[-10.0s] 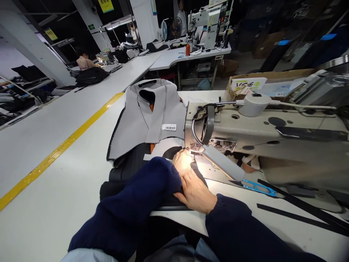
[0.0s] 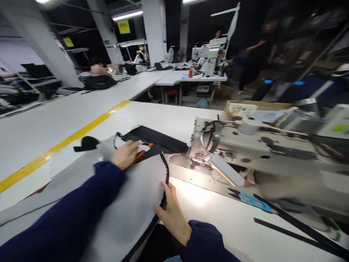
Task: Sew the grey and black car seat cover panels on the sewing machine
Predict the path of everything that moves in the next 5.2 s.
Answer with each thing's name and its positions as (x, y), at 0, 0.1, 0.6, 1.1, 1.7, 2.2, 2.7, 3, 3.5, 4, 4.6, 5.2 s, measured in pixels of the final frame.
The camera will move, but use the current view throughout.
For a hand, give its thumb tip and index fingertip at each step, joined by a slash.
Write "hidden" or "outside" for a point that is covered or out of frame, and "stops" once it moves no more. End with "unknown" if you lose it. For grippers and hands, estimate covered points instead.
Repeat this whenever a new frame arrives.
grey and black car seat cover: (115, 186) (100, 195) (95, 211) (101, 201) (102, 201) (125, 183) (116, 202) (117, 205) (119, 204) (118, 203) (122, 198) (132, 191)
right hand: (160, 211)/(163, 185) (153, 216)/(156, 189) (171, 186)/(164, 176) (167, 182)/(163, 171) (166, 176)/(162, 173) (167, 179)/(168, 181) (183, 189)/(180, 193) (185, 192)/(182, 196) (181, 193)/(180, 196) (183, 192)/(180, 192) (190, 184)/(186, 183) (197, 181)/(191, 179)

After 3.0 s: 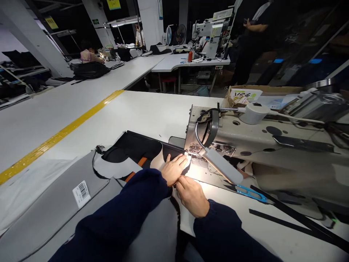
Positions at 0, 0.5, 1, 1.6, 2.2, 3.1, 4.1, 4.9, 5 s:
grey and black car seat cover: (109, 200) (111, 200) (110, 198) (114, 193) (123, 186) (129, 187) (121, 187) (110, 156) (109, 156)
left hand: (180, 168)/(188, 160) (180, 167)/(188, 160) (182, 172)/(185, 168) (182, 170)/(182, 168) (188, 166)/(189, 165) (186, 172)/(185, 173) (183, 176)/(185, 171) (186, 165)/(186, 165) (184, 164)/(184, 166)
right hand: (180, 185)/(177, 188) (176, 186)/(175, 188) (178, 185)/(175, 184) (186, 176)/(181, 175) (192, 173)/(186, 171) (196, 185)/(188, 176) (195, 175)/(188, 171) (191, 179)/(184, 171) (191, 177)/(186, 170)

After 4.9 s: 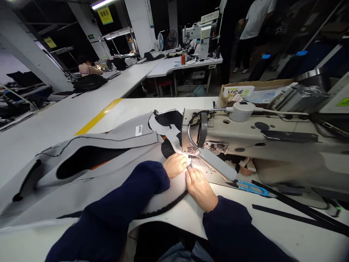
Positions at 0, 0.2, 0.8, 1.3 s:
grey and black car seat cover: (112, 164) (111, 164) (118, 164) (119, 177)
left hand: (186, 166)/(186, 166) (184, 165)/(184, 167) (166, 165)/(156, 162) (201, 224)/(188, 217)
right hand: (192, 179)/(185, 172) (192, 177)/(186, 171) (190, 188)/(191, 171) unknown

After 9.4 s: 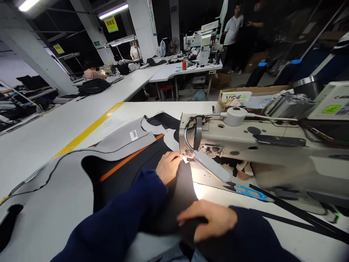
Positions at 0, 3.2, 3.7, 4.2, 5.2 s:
grey and black car seat cover: (115, 186) (116, 187) (115, 181) (120, 179) (122, 178)
right hand: (193, 253)/(178, 231) (164, 224)/(152, 216) (157, 209)/(155, 200) (177, 242)/(162, 223) (186, 245)/(166, 234)

